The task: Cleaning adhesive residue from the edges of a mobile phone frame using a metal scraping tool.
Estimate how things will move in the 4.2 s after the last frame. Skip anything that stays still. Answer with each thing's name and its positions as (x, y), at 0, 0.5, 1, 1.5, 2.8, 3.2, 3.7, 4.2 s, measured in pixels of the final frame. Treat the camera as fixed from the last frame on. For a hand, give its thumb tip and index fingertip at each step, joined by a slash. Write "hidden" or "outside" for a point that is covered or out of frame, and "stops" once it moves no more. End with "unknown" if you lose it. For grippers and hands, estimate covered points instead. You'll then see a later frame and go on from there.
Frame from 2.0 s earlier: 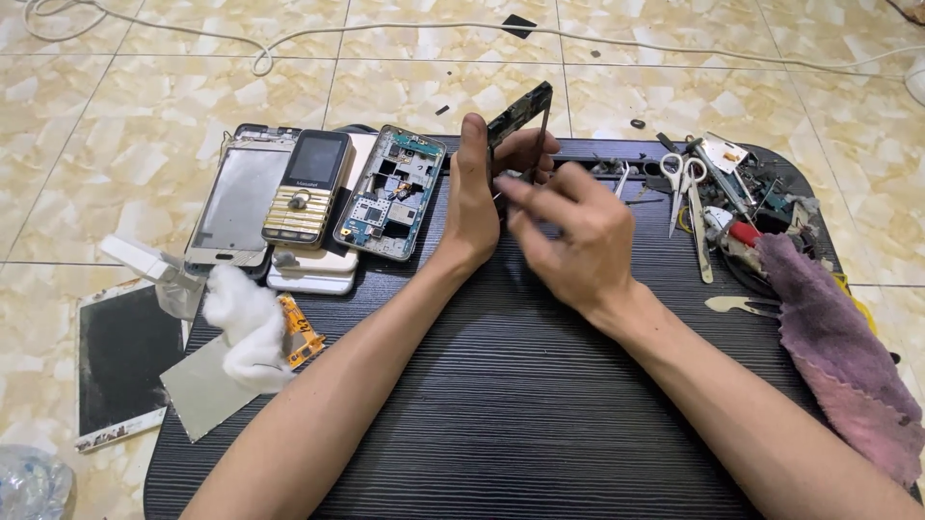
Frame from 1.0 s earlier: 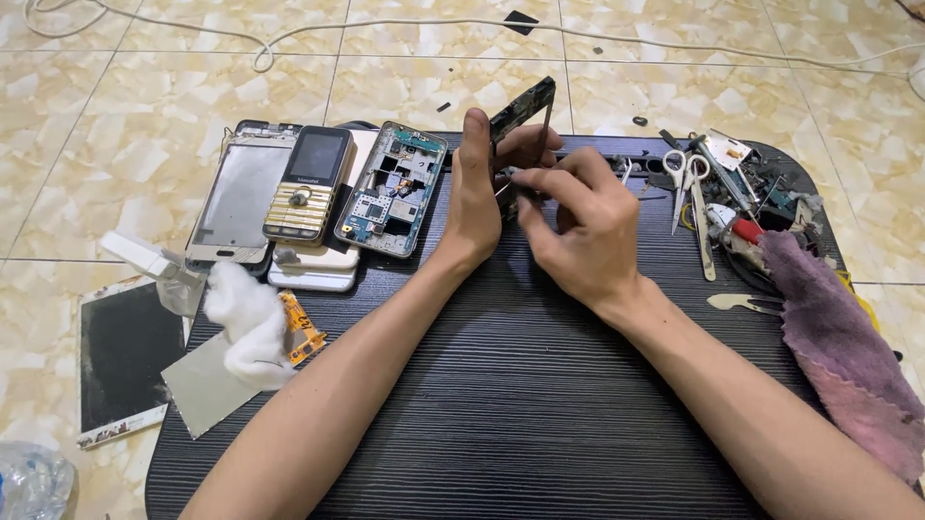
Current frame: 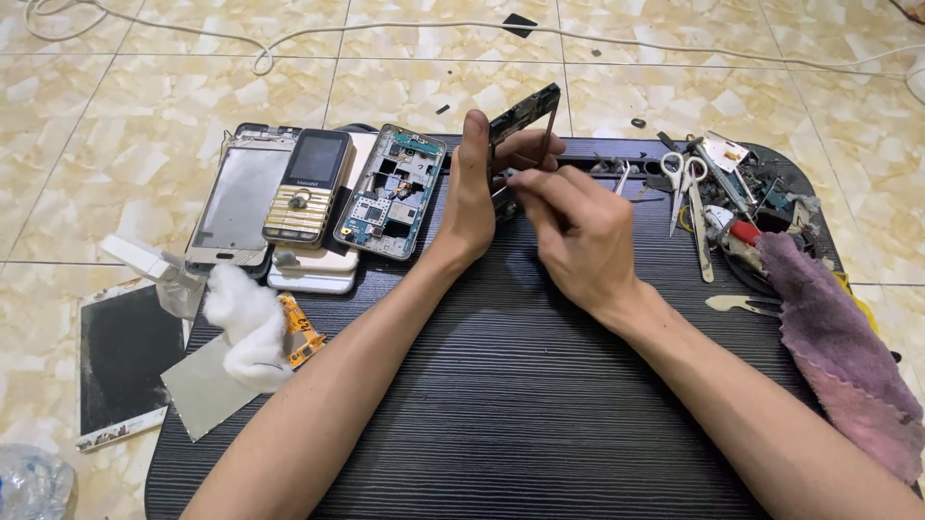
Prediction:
black phone frame: (525, 144) (518, 140) (518, 136) (513, 130) (546, 136) stops
small metal scraping tool: (507, 186) (507, 180) (519, 177) (522, 174) (547, 175) (545, 180) (545, 175) (547, 168)
left hand: (476, 116)/(561, 146) (466, 113)/(557, 141) (471, 112)/(554, 134) (480, 120)/(541, 145) (543, 149)/(532, 177) (549, 150)/(529, 178) stops
right hand: (519, 186)/(506, 184) (525, 182)/(511, 176) (531, 180)/(517, 173) (530, 182)/(514, 175) (555, 178)/(537, 170) (553, 187)/(534, 175) (557, 182)/(536, 168) (561, 173)/(542, 162)

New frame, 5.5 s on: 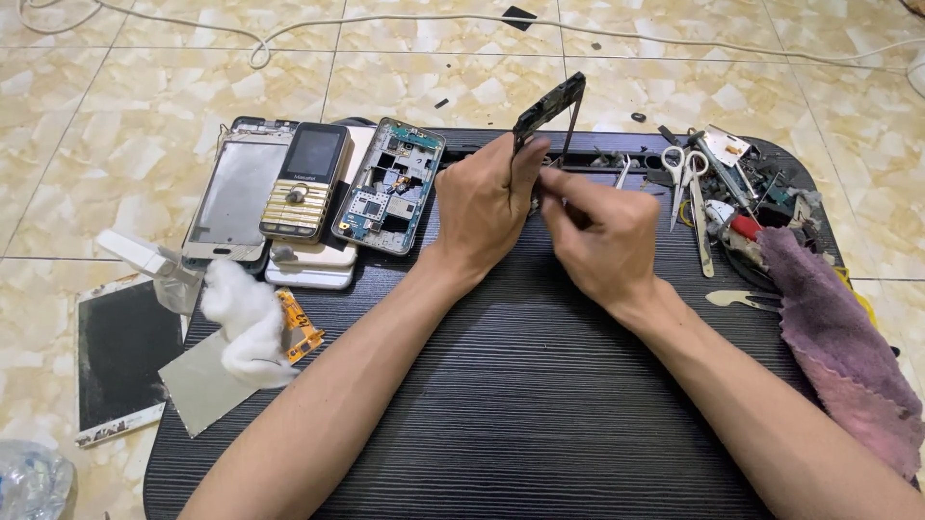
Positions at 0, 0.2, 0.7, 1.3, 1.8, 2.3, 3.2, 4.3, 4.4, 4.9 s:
small metal scraping tool: (569, 211) (569, 211) (571, 212) (570, 213) (565, 219) (566, 218) (549, 170) (554, 174) (561, 184) (570, 213)
right hand: (553, 190)/(531, 179) (549, 194)/(533, 176) (550, 192)/(531, 182) (548, 192)/(535, 178) (539, 199)/(522, 192) (534, 197)/(524, 188) (563, 178)/(543, 162) (559, 177)/(542, 160) (562, 180)/(542, 165) (551, 195)/(531, 180)

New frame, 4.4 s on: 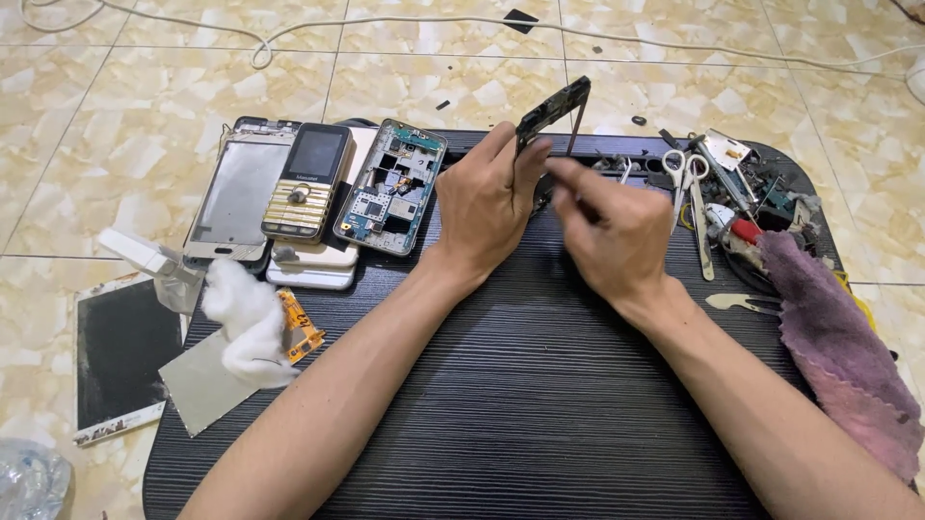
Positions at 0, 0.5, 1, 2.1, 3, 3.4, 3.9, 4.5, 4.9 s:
small metal scraping tool: (564, 185) (573, 214) (576, 210) (570, 222) hidden hidden hidden (615, 172) (574, 171)
silver tweezers: (624, 172) (624, 172) (624, 172) (624, 172) (624, 172) (624, 172) (600, 221) (639, 219) hidden
left hand: (552, 143)/(527, 177) (554, 140)/(530, 176) (550, 140)/(530, 176) (547, 141)/(532, 171) (546, 138)/(530, 171) (567, 182)/(542, 157) (550, 187)/(532, 150) (553, 184)/(561, 180) (554, 187)/(567, 177)
right hand: (564, 182)/(545, 166) (553, 196)/(534, 181) (552, 192)/(540, 177) (544, 200)/(528, 190) (609, 161)/(591, 158) (640, 210)/(606, 184) (611, 181)/(631, 193) (620, 188)/(618, 178) (585, 197)/(570, 166)

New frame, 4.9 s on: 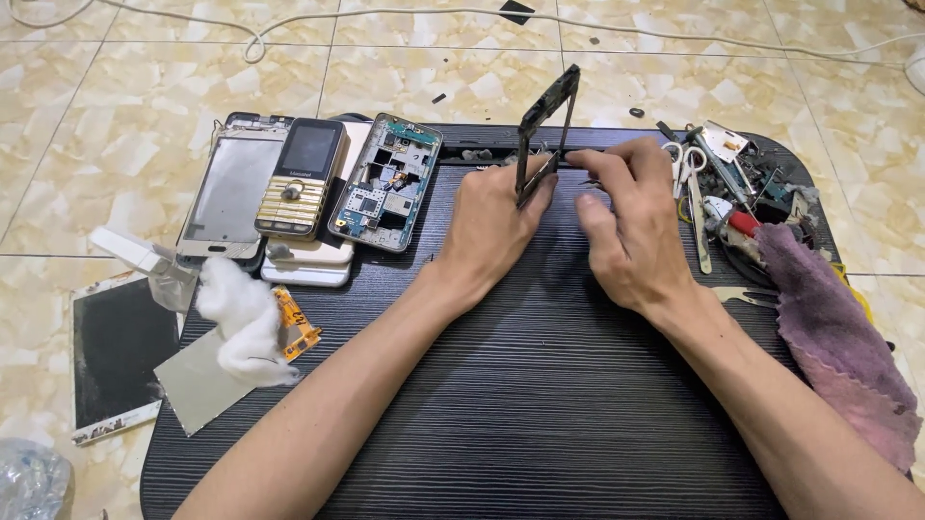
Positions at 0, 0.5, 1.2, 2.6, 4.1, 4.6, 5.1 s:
black phone frame: (545, 134) (543, 138) (510, 130) (455, 118) (545, 133) stops
small metal scraping tool: (569, 163) (566, 158) (584, 159) (538, 218) (553, 165) stops
left hand: (549, 179)/(562, 169) (545, 179)/(557, 170) (534, 178)/(542, 175) (505, 150)/(509, 151) (544, 180)/(560, 163) stops
right hand: (581, 190)/(565, 158) (575, 162)/(564, 157) (597, 166)/(586, 156) (539, 224)/(539, 211) (575, 166)/(550, 155) stops

